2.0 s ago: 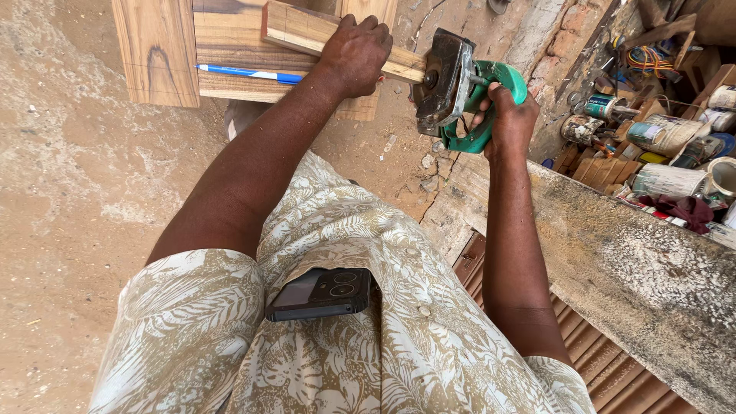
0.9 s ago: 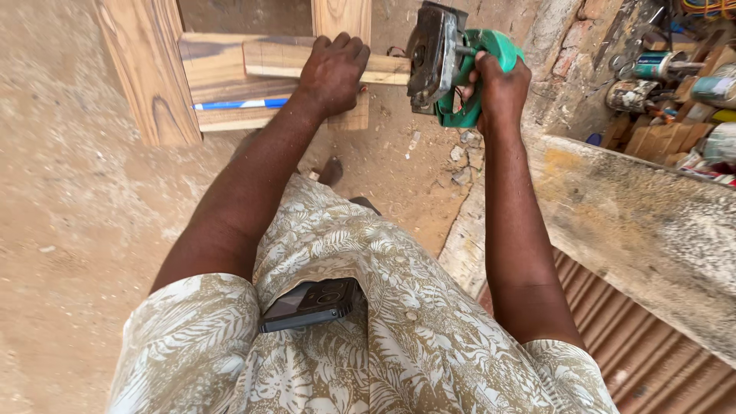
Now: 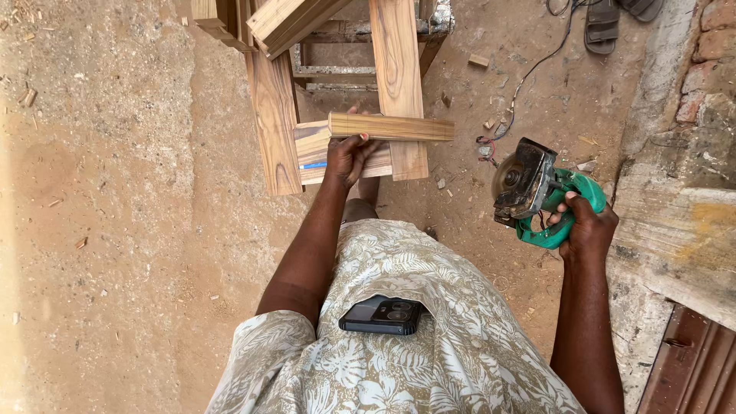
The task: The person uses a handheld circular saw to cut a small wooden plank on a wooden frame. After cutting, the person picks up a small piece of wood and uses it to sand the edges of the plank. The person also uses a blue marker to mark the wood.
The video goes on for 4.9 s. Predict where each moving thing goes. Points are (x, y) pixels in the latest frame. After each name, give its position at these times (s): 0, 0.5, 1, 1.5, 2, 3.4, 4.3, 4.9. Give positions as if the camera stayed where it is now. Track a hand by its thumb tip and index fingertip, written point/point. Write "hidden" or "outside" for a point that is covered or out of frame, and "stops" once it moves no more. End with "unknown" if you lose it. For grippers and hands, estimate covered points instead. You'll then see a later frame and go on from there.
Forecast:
green handheld circular saw: (543, 193) (539, 185) (513, 167) (504, 153) (504, 154) (504, 142) (506, 130) (502, 119)
short wooden plank: (391, 127) (383, 130) (399, 132) (403, 130) (408, 130) (407, 131) stops
left hand: (365, 135)/(355, 110) (355, 137)/(329, 107) (423, 144)/(420, 114) (430, 143)/(429, 117) (436, 139)/(436, 107) (428, 139)/(434, 113) stops
right hand: (569, 195)/(570, 190) (566, 188)/(566, 187) (536, 166)/(536, 166) (531, 142)/(530, 146) (533, 146)/(531, 148) (530, 135)/(534, 134) (531, 123)/(532, 123) (521, 112)/(526, 110)

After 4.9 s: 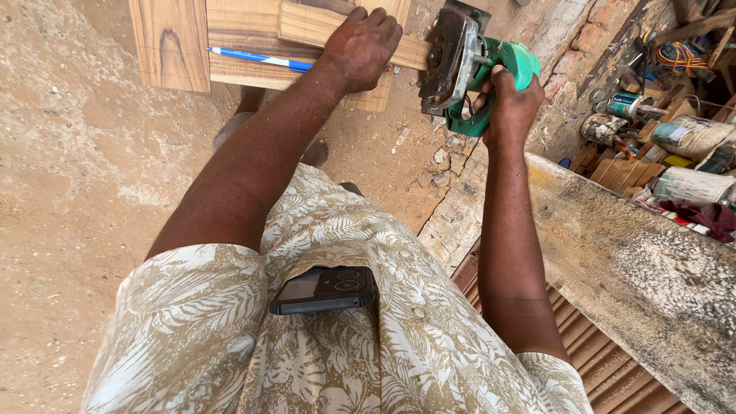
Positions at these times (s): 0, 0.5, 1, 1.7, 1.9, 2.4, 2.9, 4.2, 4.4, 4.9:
green handheld circular saw: (474, 69) (482, 118) (481, 127) (485, 118) (486, 128) (494, 146) (488, 113) (482, 102) stops
short wooden plank: (354, 37) (364, 28) outside (151, 29) stops
short wooden plank: hidden hidden outside outside outside (367, 17) (364, 28) stops
left hand: (376, 61)/(392, 24) (382, 52)/(392, 9) outside outside outside (355, 36)/outside (385, 57)/(388, 25) (388, 55)/(393, 21) stops
right hand: (497, 72)/(500, 69) (514, 129)/(510, 125) (508, 139)/(509, 128) (511, 133)/(512, 120) (511, 144)/(512, 132) (518, 161)/(515, 159) (518, 118)/(513, 118) (518, 100)/(512, 99) stops

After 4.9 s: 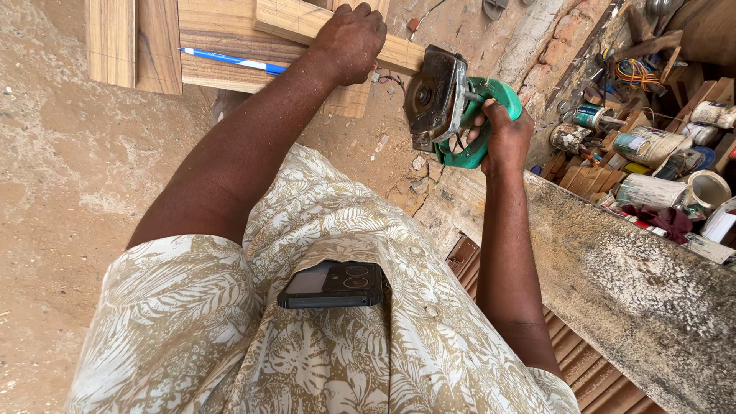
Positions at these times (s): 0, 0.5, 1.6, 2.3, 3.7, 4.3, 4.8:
green handheld circular saw: (457, 106) (458, 99) (463, 81) (470, 107) (468, 144) (456, 111) (458, 110)
right hand: (491, 105)/(485, 106) (490, 98)/(485, 100) (494, 74)/(486, 77) (503, 111)/(498, 109) (493, 146)/(488, 146) (486, 105)/(484, 105) (490, 103)/(484, 106)

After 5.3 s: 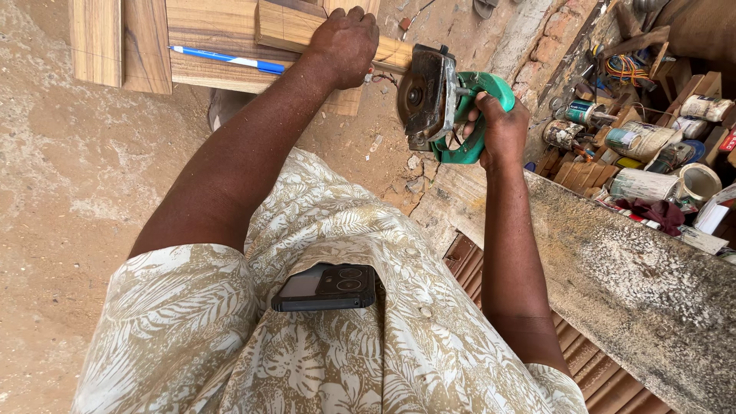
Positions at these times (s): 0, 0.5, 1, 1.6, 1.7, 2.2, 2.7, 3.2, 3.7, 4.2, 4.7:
green handheld circular saw: (451, 103) (452, 101) (452, 98) (453, 93) (452, 92) (454, 84) (454, 75) (459, 132) (456, 134) (453, 141) (462, 157)
short wooden plank: (336, 40) (334, 42) (335, 41) (334, 42) (334, 43) (335, 43) (334, 45) outside outside (94, 25) (94, 25)
short wooden plank: hidden hidden hidden hidden hidden hidden hidden hidden hidden outside (336, 28)
left hand: (359, 69)/(359, 33) (355, 67)/(359, 35) (358, 69)/(362, 33) (361, 70)/(362, 35) (361, 71)/(363, 38) (360, 78)/(361, 40) (355, 79)/(358, 41) outside outside outside (330, 39)/(348, 17)
right hand: (481, 98)/(478, 98) (482, 94)/(478, 98) (483, 91)/(478, 93) (484, 85)/(479, 88) (484, 84)/(480, 86) (485, 74)/(481, 77) (484, 69)/(479, 69) (489, 137)/(486, 133) (483, 141)/(481, 135) (480, 152)/(479, 142) (487, 168)/(485, 165)

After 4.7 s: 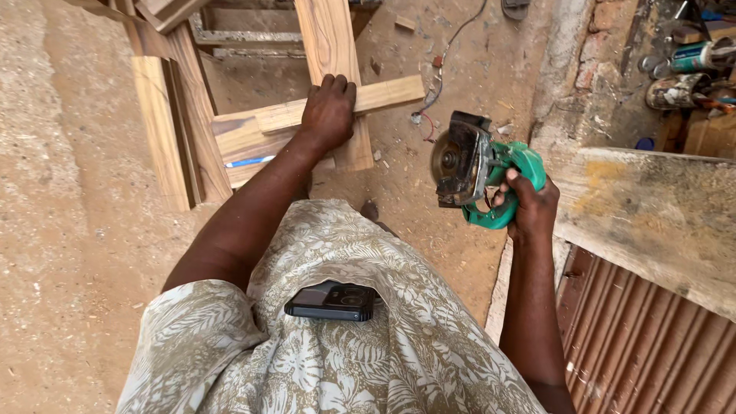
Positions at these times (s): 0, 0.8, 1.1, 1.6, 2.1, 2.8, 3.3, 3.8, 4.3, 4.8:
green handheld circular saw: (483, 169) (462, 135) (461, 131) (461, 129) (461, 129) (462, 126) (461, 124) (458, 120) (457, 118) (455, 112)
short wooden plank: (342, 103) (347, 111) (348, 112) (352, 111) stops
left hand: (340, 113)/(347, 92) (374, 125)/(366, 100) (371, 122)/(368, 100) (370, 118)/(372, 100) (374, 121)/(374, 98) (374, 121)/(374, 96) (377, 123)/(373, 100) (383, 124)/(374, 101) (376, 121)/(373, 102) (376, 122)/(374, 102)
right hand: (512, 172)/(511, 170) (486, 122)/(485, 125) (486, 118)/(485, 121) (488, 115)/(485, 118) (489, 115)/(485, 117) (488, 113)/(485, 116) (487, 108)/(485, 111) (482, 104)/(481, 105) (481, 103)/(481, 105) (480, 96)/(479, 98)

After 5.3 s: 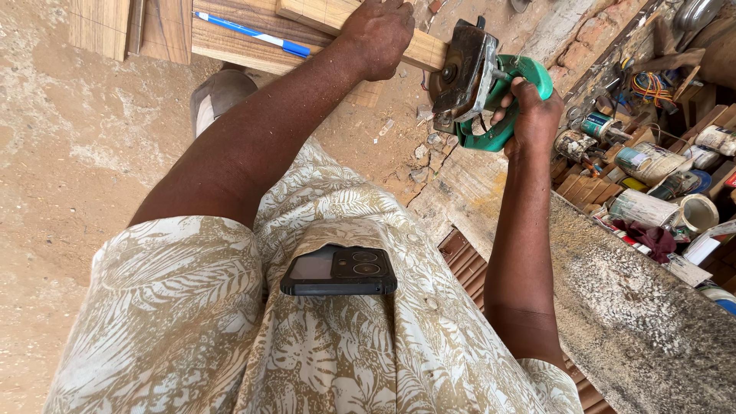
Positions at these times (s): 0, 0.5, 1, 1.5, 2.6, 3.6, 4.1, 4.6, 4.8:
green handheld circular saw: (485, 85) (492, 74) (475, 143) (463, 164) (480, 140) (473, 159) (473, 159) (476, 148) (474, 136)
short wooden plank: (362, 28) (369, 30) (401, 30) (405, 13) (374, 30) (403, 59) (403, 59) (390, 47) (385, 33)
left hand: (383, 57)/(393, 27) (379, 58)/(392, 28) (398, 53)/(416, 9) outside (372, 55)/(383, 22) (473, 79)/(466, 66) (481, 111)/(478, 104) (381, 59)/(393, 20) (389, 53)/(395, 19)
right hand: (518, 84)/(513, 80) (523, 71)/(518, 70) (505, 153)/(501, 150) (486, 175)/(486, 168) (504, 158)/(502, 153) (481, 193)/(482, 187) (479, 177)/(479, 173) (499, 158)/(495, 156) (502, 142)/(499, 141)

